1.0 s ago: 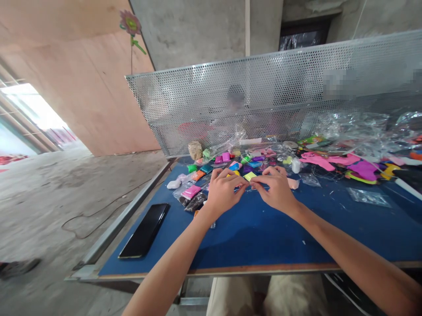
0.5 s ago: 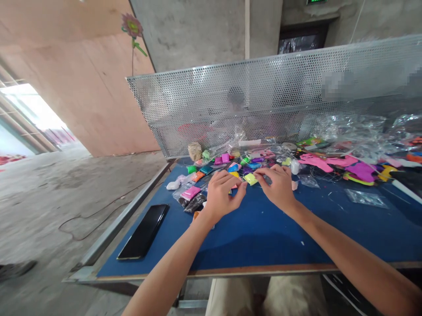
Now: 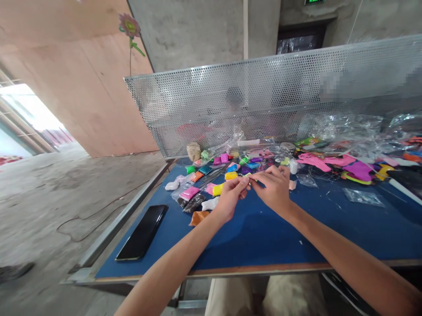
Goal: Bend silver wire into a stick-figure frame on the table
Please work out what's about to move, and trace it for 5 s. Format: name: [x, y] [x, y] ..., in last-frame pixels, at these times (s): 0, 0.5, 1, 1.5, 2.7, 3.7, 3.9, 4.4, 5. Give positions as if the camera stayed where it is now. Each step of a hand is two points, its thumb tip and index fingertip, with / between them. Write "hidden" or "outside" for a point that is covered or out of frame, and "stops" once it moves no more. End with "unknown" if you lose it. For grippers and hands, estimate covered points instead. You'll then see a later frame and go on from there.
silver wire figure frame: [251, 178] [250, 179] [248, 182] [245, 190] [244, 194] [239, 198] [238, 199] [238, 196] [247, 208]
left hand: [248, 179]/[249, 188] [250, 186]/[248, 193] [244, 188]/[247, 191] [240, 178]/[239, 173] [245, 185]/[247, 189] [242, 185]/[244, 181] [249, 191]/[246, 182] [245, 185]/[247, 182] [245, 187]/[245, 185]
right hand: [251, 179]/[249, 178] [251, 179]/[248, 179] [253, 178]/[249, 183] [251, 178]/[248, 179] [251, 186]/[250, 189] [252, 181]/[250, 185] [248, 183]/[247, 184] [248, 182]/[246, 189] [249, 187]/[251, 195]

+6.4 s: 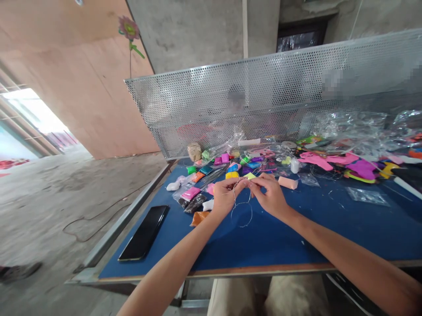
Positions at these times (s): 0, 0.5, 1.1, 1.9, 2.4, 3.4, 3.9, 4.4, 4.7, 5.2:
silver wire figure frame: [243, 198] [240, 200] [239, 200] [237, 211] [235, 208] [246, 228] [236, 219] [240, 204] [250, 214] [248, 211]
left hand: [246, 182]/[247, 180] [247, 181]/[247, 186] [248, 180]/[244, 186] [244, 189]/[243, 190] [245, 192]/[247, 189] [243, 200]/[244, 203] [249, 193]/[243, 196] [248, 189]/[249, 183] [246, 188]/[250, 186] [245, 182]/[246, 179]
right hand: [247, 185]/[250, 195] [250, 181]/[251, 196] [249, 182]/[250, 198] [246, 188]/[248, 205] [245, 191]/[241, 200] [246, 197]/[246, 206] [243, 192]/[245, 206] [252, 184]/[250, 193] [252, 187]/[254, 198] [253, 186]/[250, 196]

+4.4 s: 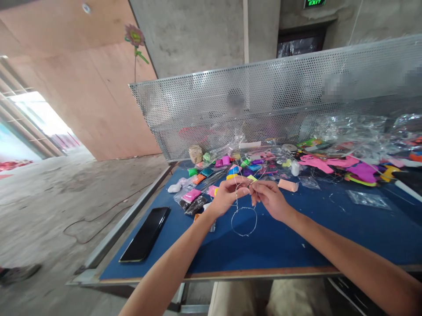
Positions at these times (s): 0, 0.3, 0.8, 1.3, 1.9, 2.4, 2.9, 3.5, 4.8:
silver wire figure frame: [241, 206] [251, 216] [248, 213] [246, 197] [246, 204] [248, 209] [249, 210] [248, 202] [252, 182]
left hand: [249, 191]/[250, 185] [247, 190]/[251, 188] [246, 184]/[247, 181] [244, 185]/[249, 177] [247, 188]/[249, 185] [248, 190]/[247, 187] [246, 190]/[248, 186] [241, 183]/[244, 178] [250, 184]/[251, 179]
right hand: [253, 186]/[251, 195] [253, 188]/[255, 200] [254, 188]/[251, 198] [255, 185]/[255, 193] [251, 186]/[255, 201] [251, 186]/[254, 202] [250, 188]/[256, 203] [252, 184]/[255, 196] [256, 180]/[254, 182]

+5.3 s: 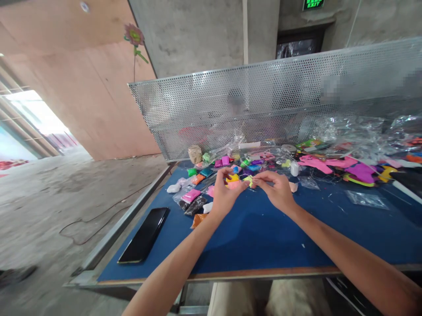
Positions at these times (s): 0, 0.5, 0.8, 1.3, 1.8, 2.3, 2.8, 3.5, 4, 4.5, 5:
silver wire figure frame: [251, 183] [250, 189] [249, 193] [250, 197] [247, 202] [249, 192] [249, 191] [246, 200] [246, 204] [247, 203] [248, 207]
left hand: [247, 182]/[236, 171] [250, 187]/[249, 176] [250, 188]/[250, 183] [250, 187]/[251, 180] [248, 188]/[246, 189] [243, 185]/[248, 189] [246, 182]/[251, 183] [245, 186]/[247, 182] [244, 188]/[244, 188] [245, 186]/[247, 195] [247, 189]/[247, 194]
right hand: [255, 180]/[254, 181] [253, 182]/[252, 185] [254, 182]/[252, 186] [253, 181]/[252, 188] [250, 186]/[250, 193] [254, 185]/[251, 185] [252, 186]/[250, 187] [252, 185]/[252, 194] stops

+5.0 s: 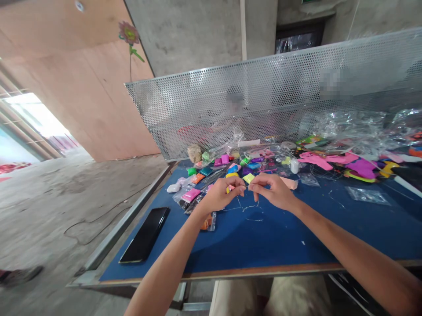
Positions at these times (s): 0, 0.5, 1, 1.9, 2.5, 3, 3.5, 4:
silver wire figure frame: [247, 205] [247, 208] [248, 190] [251, 197] [251, 190] [247, 195] [245, 205] [238, 214]
right hand: [250, 186]/[250, 194] [250, 187]/[250, 194] [254, 185]/[249, 185] [256, 191]/[249, 192] [255, 185]/[250, 187] [252, 185]/[251, 185] [252, 179]/[251, 184] [248, 184]/[246, 185]

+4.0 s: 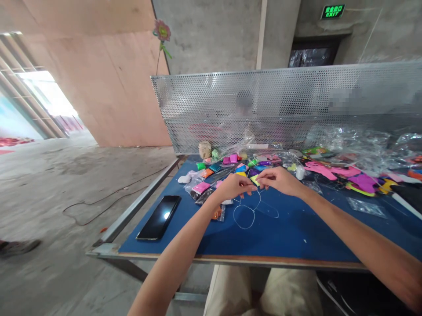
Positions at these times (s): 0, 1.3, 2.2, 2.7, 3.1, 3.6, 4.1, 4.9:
silver wire figure frame: [249, 206] [247, 174] [249, 180] [253, 187] [255, 193] [259, 213] stops
left hand: [258, 189]/[255, 190] [238, 167]/[235, 168] [239, 168]/[237, 168] [244, 175]/[242, 173] [242, 177]/[241, 176] [268, 276]/[260, 223] [266, 276]/[259, 228] [263, 270]/[260, 230]
right hand: [259, 181]/[256, 183] [260, 181]/[255, 178] [261, 185]/[255, 179] [267, 181]/[263, 183] [272, 181]/[273, 191] [290, 220]/[287, 217] [240, 174]/[240, 174] [230, 162]/[228, 162]

